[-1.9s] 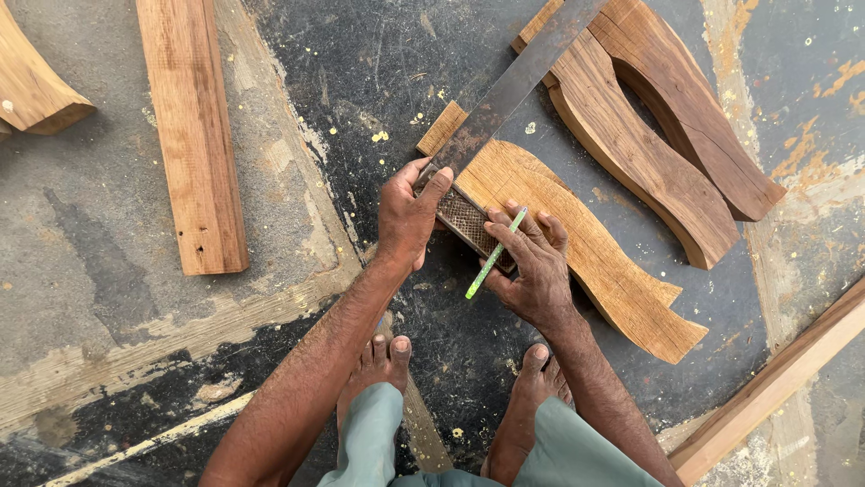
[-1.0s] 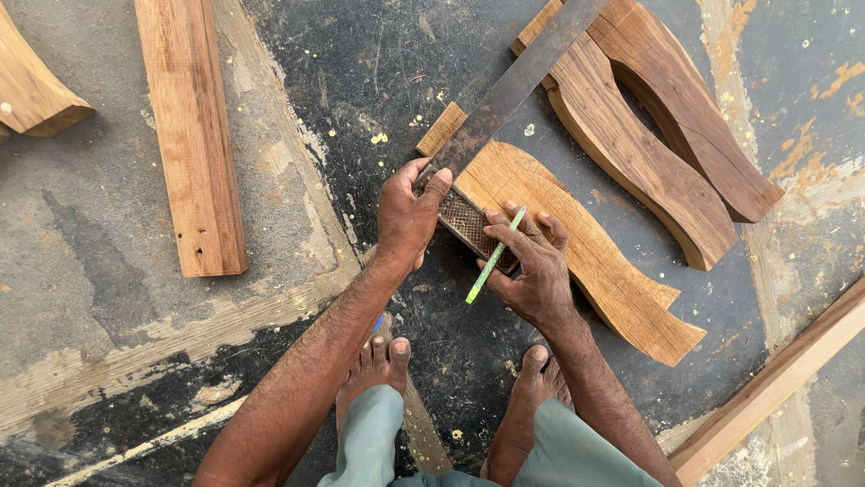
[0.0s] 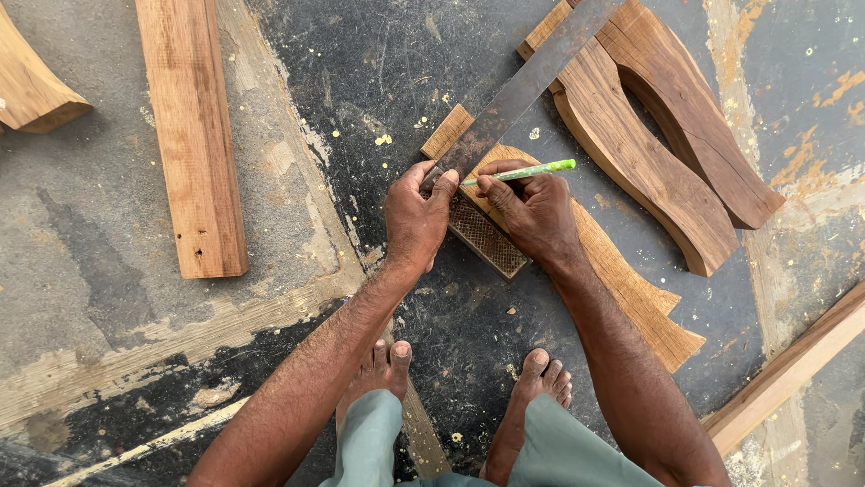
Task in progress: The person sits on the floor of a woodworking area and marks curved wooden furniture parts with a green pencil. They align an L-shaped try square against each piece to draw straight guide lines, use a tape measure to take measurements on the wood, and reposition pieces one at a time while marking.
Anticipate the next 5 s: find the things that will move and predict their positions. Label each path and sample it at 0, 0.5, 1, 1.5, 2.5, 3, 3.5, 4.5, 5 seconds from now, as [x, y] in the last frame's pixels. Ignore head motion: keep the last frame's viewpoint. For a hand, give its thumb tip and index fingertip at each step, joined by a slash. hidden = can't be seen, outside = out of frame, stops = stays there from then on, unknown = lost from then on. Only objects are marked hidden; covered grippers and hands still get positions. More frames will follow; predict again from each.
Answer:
L-shaped metal try square: [480, 135] [480, 135] [480, 133] [481, 133] [189, 127] [477, 152] [481, 179] [288, 235] [274, 240]
green pencil: [519, 173] [547, 152] [518, 171] [492, 200] [531, 201] [650, 318] [588, 266] [626, 283] [609, 290]
curved light-brown wooden piece: [573, 227] [573, 227] [573, 227] [573, 227] [487, 179] stops
left hand: [453, 177]/[444, 168] [455, 175]/[449, 166] [456, 176]/[451, 169] [454, 175]/[452, 169] [139, 144]/[179, 133] [441, 247]/[451, 172] [419, 270]/[458, 211] [305, 335]/[298, 281] [280, 338]/[282, 291]
right hand: [484, 184]/[483, 177] [522, 144]/[524, 142] [488, 181]/[486, 182] [482, 178]/[485, 166] [513, 237]/[538, 178] [627, 303]/[616, 295] [554, 253]/[550, 243] [587, 258]/[578, 256] [578, 272]/[574, 266]

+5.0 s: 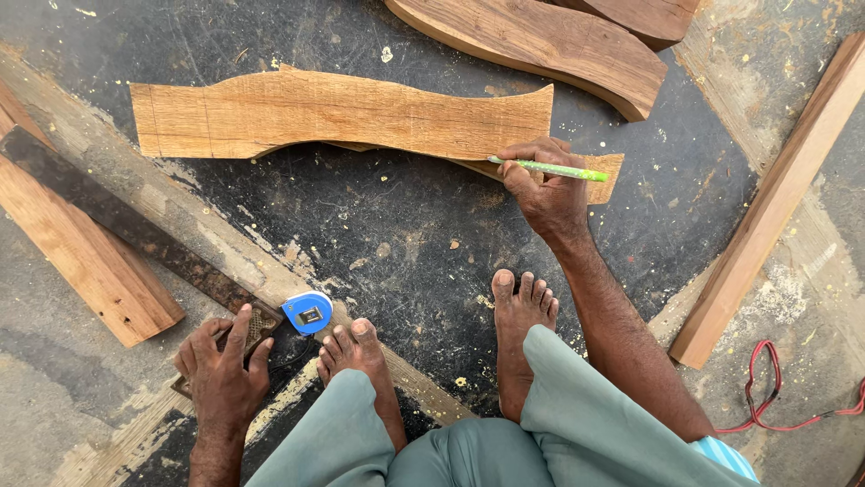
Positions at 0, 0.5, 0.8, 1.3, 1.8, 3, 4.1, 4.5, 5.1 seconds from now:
green pencil: [547, 168] [543, 168] [547, 167] [520, 226] [571, 145] [571, 157] [564, 159] [592, 116] [588, 118]
blue tape measure: [308, 313] [308, 309] [327, 315] [442, 262] [338, 147] [340, 151] [339, 144] [345, 109] [335, 99]
left hand: [271, 347]/[247, 306] [327, 317]/[316, 283] [314, 281]/[325, 281] [434, 271]/[453, 196] [357, 150]/[348, 145] [355, 154]/[345, 151] [346, 146]/[341, 149] [354, 113]/[349, 114] [351, 102]/[344, 100]
right hand: [508, 164]/[503, 159] [503, 164]/[500, 158] [513, 161]/[505, 164] [471, 263]/[479, 245] [534, 150]/[544, 145] [541, 158]/[545, 154] [534, 167]/[542, 159] [556, 127]/[561, 124] [564, 108]/[541, 117]

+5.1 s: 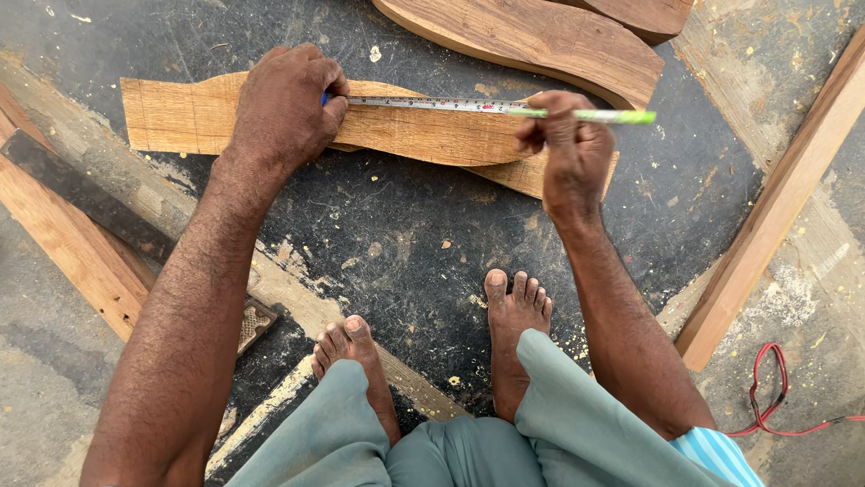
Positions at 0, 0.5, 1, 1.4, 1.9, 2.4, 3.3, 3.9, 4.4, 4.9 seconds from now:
green pencil: [581, 115] [535, 133] [535, 131] [561, 128] [597, 138] [575, 137] [596, 138] [602, 140] [601, 140] [627, 169]
blue tape measure: [322, 99] [324, 97] [326, 96] [324, 95] [325, 95] [324, 96] [338, 98] [351, 99] stops
left hand: [343, 101]/[337, 99] [343, 99]/[337, 97] [345, 97]/[341, 96] [344, 97]/[341, 96] [346, 98]/[340, 96] [346, 99]/[340, 97] [364, 96]/[357, 96] [373, 98]/[365, 97] stops
right hand: [556, 105]/[533, 114] [495, 123]/[494, 110] [494, 122]/[493, 111] [516, 109]/[509, 103] [571, 103]/[571, 89] [542, 110]/[555, 89] [556, 107]/[577, 88] [563, 112]/[584, 93] [564, 112]/[584, 93] [618, 107]/[604, 98]

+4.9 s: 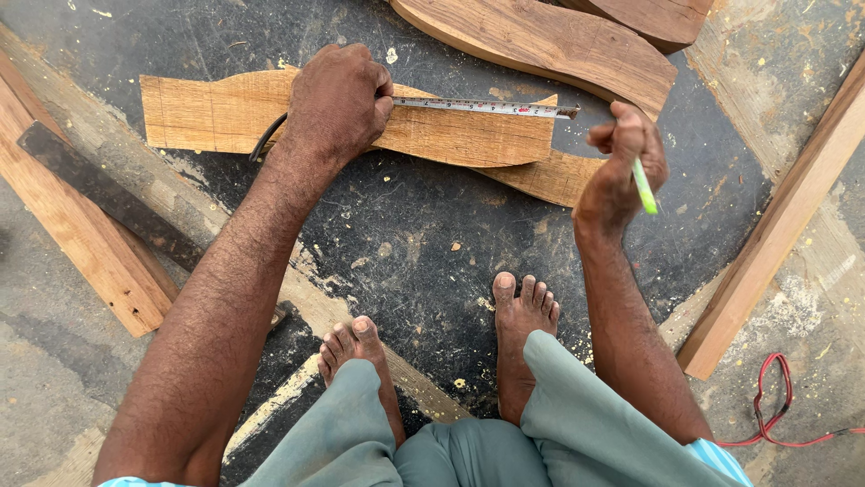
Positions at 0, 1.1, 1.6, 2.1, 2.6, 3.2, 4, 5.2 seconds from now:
L-shaped metal try square: [185, 253] [185, 253] [185, 253] [185, 253] [190, 256] [301, 126] [317, 57] [309, 56]
green pencil: [638, 176] [513, 137] [512, 136] [580, 205] [538, 141] [426, 279] [452, 226] [456, 222]
blue tape measure: [368, 99] [365, 96] [366, 96] [346, 280] [282, 362] stops
curved light-brown wooden piece: [391, 122] [391, 122] [391, 122] [391, 122] [365, 111] [372, 114] stops
left hand: [388, 98]/[380, 100] [398, 97]/[387, 96] [396, 95]/[387, 96] [378, 280]/[365, 252] [271, 339]/[228, 313] [408, 184]/[367, 178] [430, 173]/[434, 82] [435, 166]/[435, 82]
right hand: [631, 115]/[616, 105] [474, 124]/[470, 113] [474, 122]/[469, 114] [550, 183]/[568, 155] [537, 157]/[521, 117] [393, 276]/[390, 246] [426, 195]/[426, 169] [427, 198]/[434, 172]

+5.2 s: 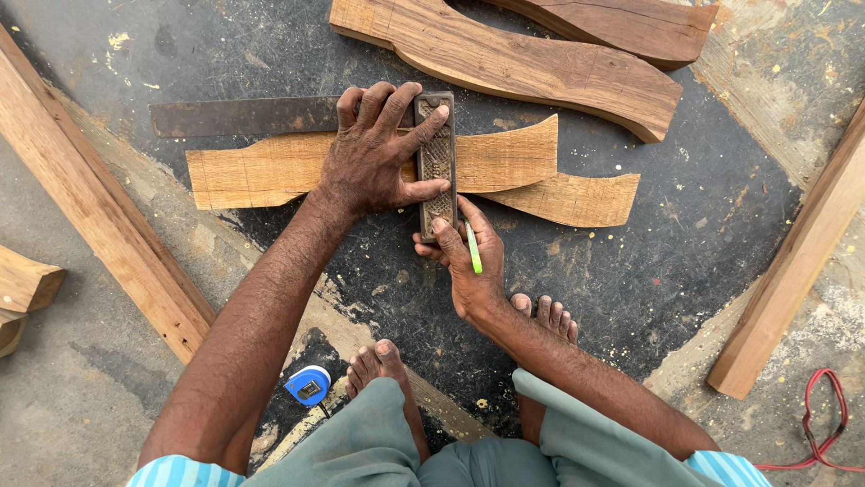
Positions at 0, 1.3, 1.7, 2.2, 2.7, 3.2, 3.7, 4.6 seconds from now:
L-shaped metal try square: [318, 115] [322, 115] [321, 115] [320, 115] [330, 117] [354, 117] stops
green pencil: [472, 245] [498, 141] [485, 165] [484, 214] [499, 216] [518, 219] [517, 220] [551, 162]
left hand: [448, 193]/[443, 114] [442, 191]/[442, 112] [441, 193]/[440, 112] [439, 195]/[439, 113] [452, 197]/[448, 111] [472, 193]/[469, 110] stops
right hand: [442, 224]/[448, 197] [479, 141]/[477, 134] [475, 164]/[471, 148] [468, 218]/[470, 198] [462, 229]/[457, 215] [481, 227]/[479, 205] [481, 227]/[481, 203] [537, 165]/[534, 153]

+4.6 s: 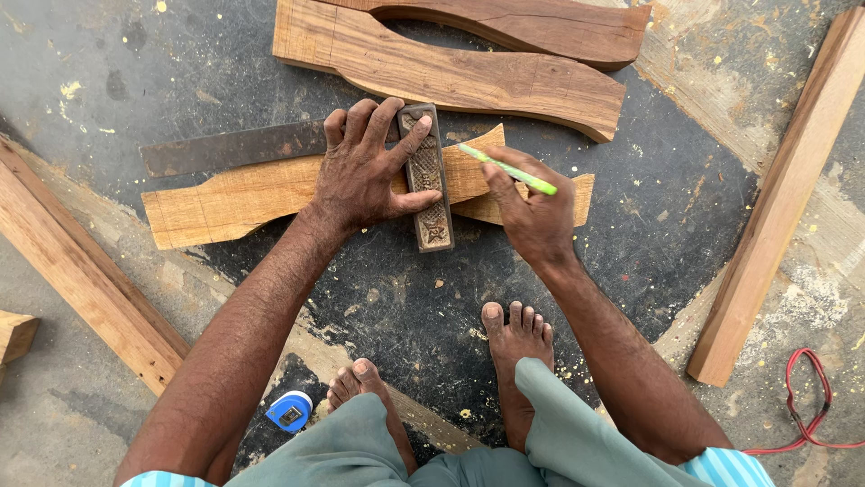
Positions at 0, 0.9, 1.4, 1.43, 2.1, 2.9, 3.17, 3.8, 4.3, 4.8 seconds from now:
L-shaped metal try square: [311, 138] [310, 140] [312, 137] [312, 137] [266, 199] [309, 297] stops
green pencil: [507, 168] [483, 191] [503, 196] [501, 179] [453, 245] [499, 128] [509, 149] [500, 243] [503, 291] [531, 236]
curved light-brown wooden piece: [318, 185] [318, 185] [318, 185] [318, 185] [318, 185] [295, 184] [298, 191] [241, 235] [229, 309] [280, 237]
left hand: [436, 202]/[425, 122] [434, 203]/[423, 124] [438, 203]/[425, 122] [438, 203]/[425, 122] [401, 222]/[378, 138] [206, 207]/[216, 208] [166, 193]/[214, 185] [56, 248]/[95, 186] [64, 245]/[93, 252] [142, 205]/[169, 186]
right hand: [492, 172]/[490, 160] [465, 195]/[462, 179] [493, 203]/[489, 194] [487, 193]/[485, 184] [438, 265]/[436, 251] [517, 175]/[498, 107] [521, 186]/[511, 130] [475, 245]/[500, 205] [474, 265]/[490, 249] [505, 234]/[491, 239]

